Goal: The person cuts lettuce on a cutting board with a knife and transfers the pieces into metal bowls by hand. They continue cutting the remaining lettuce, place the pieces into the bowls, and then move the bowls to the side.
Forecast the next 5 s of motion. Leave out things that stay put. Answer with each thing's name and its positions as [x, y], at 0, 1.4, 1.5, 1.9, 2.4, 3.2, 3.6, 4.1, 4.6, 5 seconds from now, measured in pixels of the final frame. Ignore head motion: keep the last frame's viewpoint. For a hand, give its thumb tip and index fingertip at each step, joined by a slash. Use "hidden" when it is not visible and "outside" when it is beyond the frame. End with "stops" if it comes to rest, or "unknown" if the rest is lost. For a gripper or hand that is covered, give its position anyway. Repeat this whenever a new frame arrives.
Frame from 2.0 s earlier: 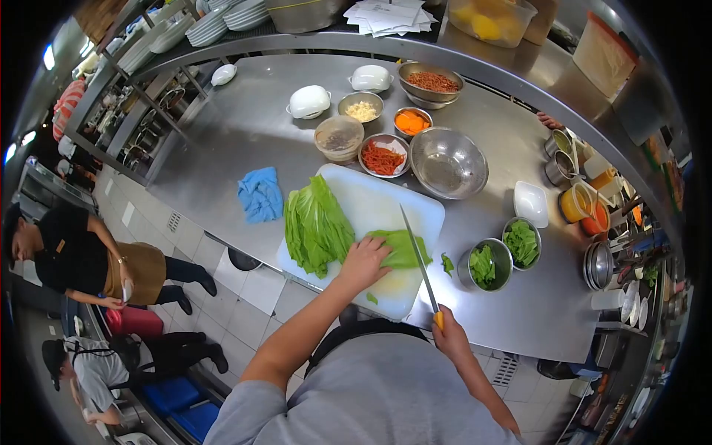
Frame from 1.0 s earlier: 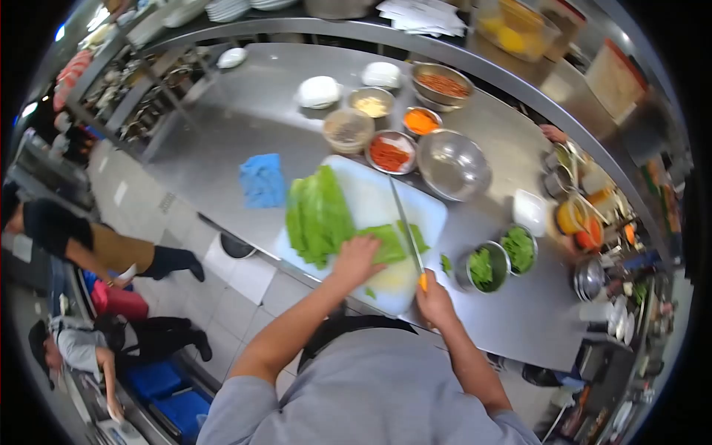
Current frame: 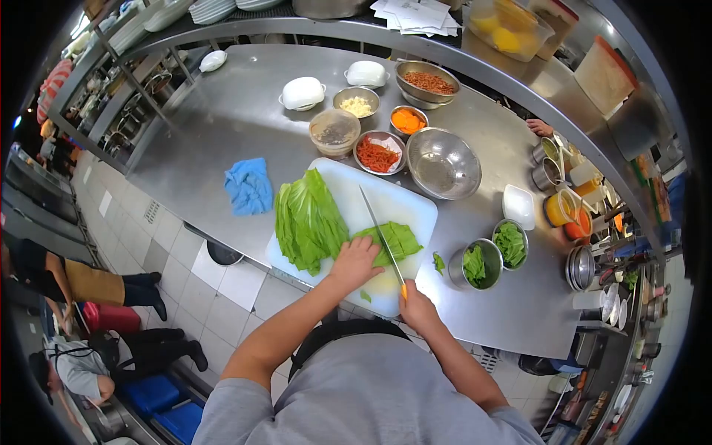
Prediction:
knife with yellow handle: [387, 249] [431, 264] [443, 278] [438, 294] [443, 285] stops
folded strip of lettuce leaves: [385, 244] [395, 243] [402, 244] [404, 245] [389, 248] [398, 220] [393, 237] [378, 251] [495, 260] [484, 264]
left hand: [380, 269]/[377, 244] [363, 270]/[383, 241] [366, 264]/[404, 233] [378, 262]/[426, 232] [390, 261]/[396, 235] [393, 211]/[397, 197] [382, 209]/[391, 193] [384, 243]/[380, 228] [489, 247]/[494, 232] [472, 290]/[475, 278]
right hand: [401, 295]/[408, 283] [422, 301]/[430, 292] [431, 310]/[437, 305] [429, 327]/[433, 322] [434, 314]/[438, 308] [416, 250]/[442, 206] [419, 224]/[421, 215] [378, 264]/[388, 228] [499, 265]/[511, 243] [493, 273]/[496, 258]

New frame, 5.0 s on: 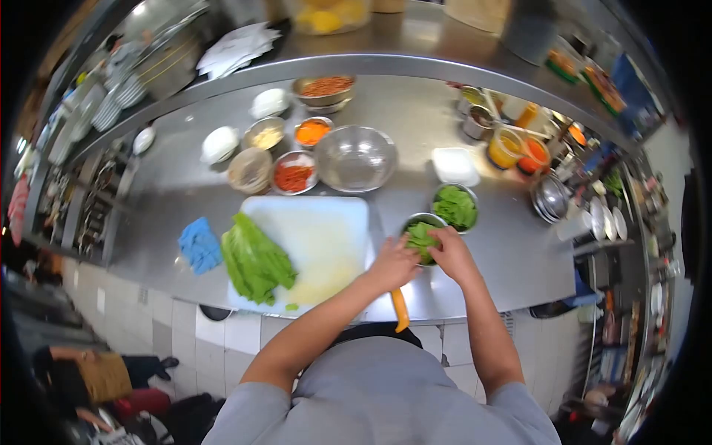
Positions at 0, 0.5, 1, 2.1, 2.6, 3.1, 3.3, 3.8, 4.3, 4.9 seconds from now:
knife with yellow handle: [393, 284] [393, 284] [379, 269] [371, 270] [369, 281] [377, 275] [364, 294] [370, 300] [356, 286] [345, 275]
long lettuce leaves: [257, 259] [257, 259] [259, 261] [302, 266] [295, 275] [309, 238] [322, 238] stops
left hand: [417, 269]/[418, 257] [241, 260]/[238, 254] [244, 221]/[245, 207] [272, 255]/[263, 249] [268, 270]/[266, 255] [298, 255]/[296, 249] [316, 257]/[312, 258] [322, 257]/[318, 258] [322, 258]/[319, 256] [317, 263]/[315, 261]
right hand: [431, 246]/[430, 230] [400, 282]/[404, 277] [384, 308]/[395, 275] [387, 309]/[391, 292] [389, 312]/[394, 302] [392, 321]/[398, 304] [387, 332]/[391, 315] [390, 337]/[396, 321] [370, 311]/[374, 296] [362, 306]/[368, 292]

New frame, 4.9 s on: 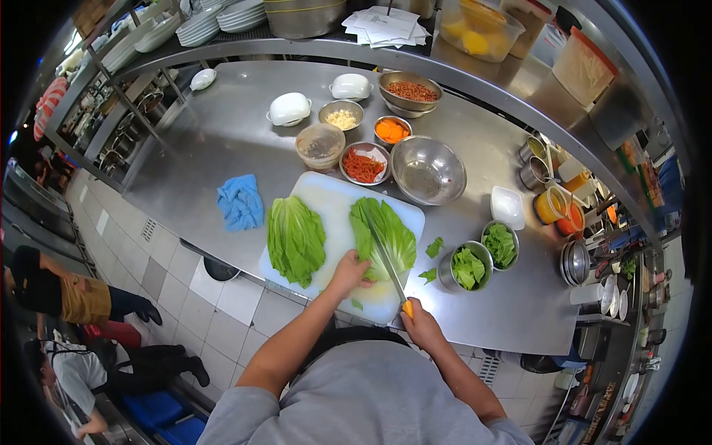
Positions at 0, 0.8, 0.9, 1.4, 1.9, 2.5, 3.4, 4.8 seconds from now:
knife with yellow handle: [395, 278] [385, 254] [391, 262] [424, 283] [437, 291] [428, 294] [382, 244] [389, 256]
long lettuce leaves: [383, 237] [380, 237] [378, 239] [375, 225] [396, 236] [366, 251] [376, 243] [385, 241]
left hand: [370, 258]/[366, 256] [366, 262]/[362, 257] [358, 264]/[355, 259] [371, 239]/[369, 228] [401, 256]/[388, 243] [344, 259]/[350, 234] [368, 259]/[367, 240] [371, 272]/[368, 250]
right hand: [402, 312]/[409, 300] [396, 288]/[404, 277] [402, 296]/[409, 286] [428, 325]/[433, 315] [443, 327]/[448, 320] [438, 332]/[444, 320] [397, 279]/[404, 269] [401, 290]/[408, 280]

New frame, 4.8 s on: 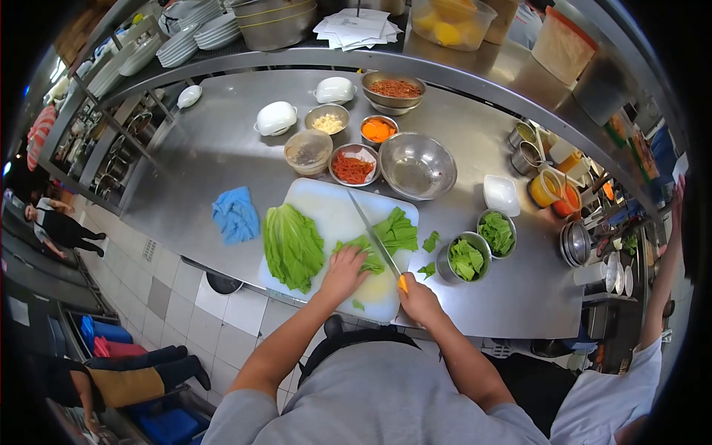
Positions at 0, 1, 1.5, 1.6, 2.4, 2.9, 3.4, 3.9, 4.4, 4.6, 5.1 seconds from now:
knife with yellow handle: [385, 255] [364, 259] [428, 281] [426, 277] [427, 286] [427, 286] [427, 286] [427, 286] [427, 286] [427, 286] [424, 273]
long lettuce leaves: [379, 240] [382, 242] [382, 243] [383, 242] [360, 251] [470, 254] stops
left hand: [368, 272]/[364, 250] [354, 262]/[344, 237] [355, 274]/[349, 254] [359, 269]/[355, 246] [367, 259]/[361, 236] [480, 253]/[476, 228] [470, 279]/[476, 247] [471, 263]/[475, 247] [459, 271]/[460, 264] [405, 264]/[400, 260] [253, 232]/[248, 228]
right hand: [400, 287]/[406, 277] [380, 293]/[387, 283] [424, 308]/[436, 299] [423, 305]/[436, 292] [365, 268]/[366, 236] [474, 270]/[488, 234] [473, 276]/[484, 237] [461, 259]/[467, 241] [485, 261]/[488, 237] [490, 264]/[492, 259] [420, 307]/[436, 280]

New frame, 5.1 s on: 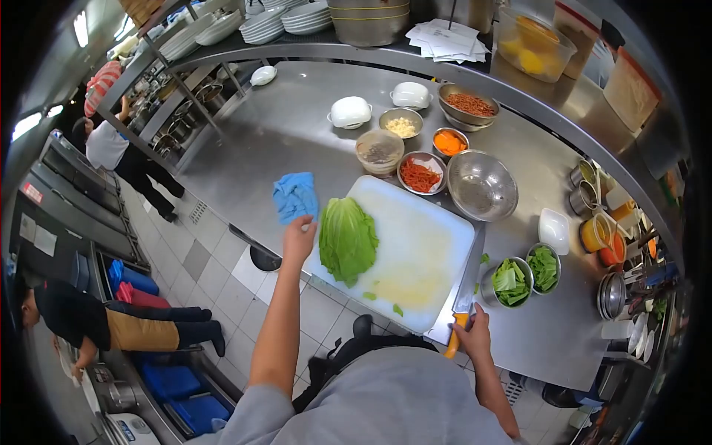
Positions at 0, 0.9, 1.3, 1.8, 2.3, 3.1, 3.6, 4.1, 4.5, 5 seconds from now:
knife with yellow handle: [467, 293] [475, 322] [455, 268] [443, 290] [463, 295] [446, 301] [467, 308] [457, 316] [437, 315] [426, 286]
broad lettuce leaves: [347, 239] [405, 235] [395, 255] [380, 259] [402, 258] [406, 251] [407, 250] [418, 254] [409, 253] [406, 253]
left hand: [313, 218]/[309, 213] [372, 231]/[370, 226] [366, 262]/[365, 257] [349, 263]/[347, 258] [389, 268]/[390, 265] [402, 289]/[413, 269] [408, 263]/[417, 259] [415, 256]/[420, 248] [409, 292]/[413, 271] [407, 292]/[413, 271]
right hand: [456, 325]/[477, 302] [468, 357]/[476, 345] [455, 312]/[466, 290] [448, 321]/[457, 307] [457, 327]/[468, 315] [446, 337]/[455, 323] [460, 346]/[471, 332] [456, 356]/[465, 342] [442, 351]/[450, 334] [435, 321]/[441, 308]

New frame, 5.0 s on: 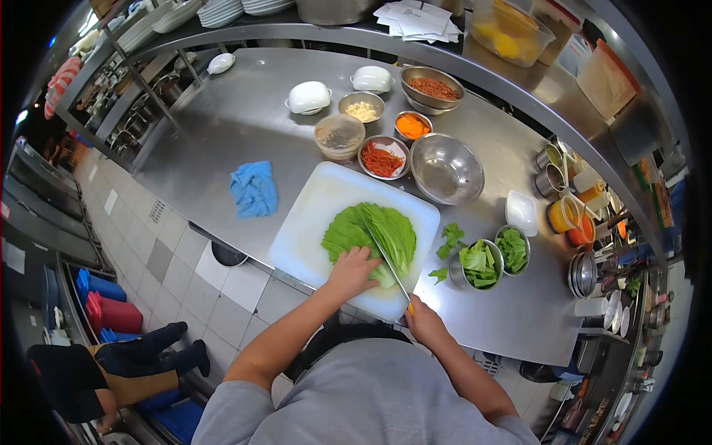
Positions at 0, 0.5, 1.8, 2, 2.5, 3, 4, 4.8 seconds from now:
knife with yellow handle: [394, 274] [393, 257] [449, 280] [457, 286] [442, 284] [422, 272] [389, 247] [393, 286]
broad lettuce leaves: [370, 240] [357, 238] [392, 224] [392, 230] [375, 226] [362, 224] [368, 238] [367, 240]
left hand: [375, 281]/[379, 259] [355, 288]/[356, 265] [371, 229]/[381, 213] [388, 261]/[401, 246] [367, 287]/[371, 271] [377, 251]/[366, 216] [374, 258]/[377, 243] [360, 251]/[359, 243]
right hand: [406, 309]/[411, 295] [401, 292]/[408, 275] [445, 316]/[452, 305] [453, 319]/[460, 308] [442, 321]/[449, 308] [425, 310]/[431, 296] [400, 281]/[407, 274] [404, 321]/[413, 312]

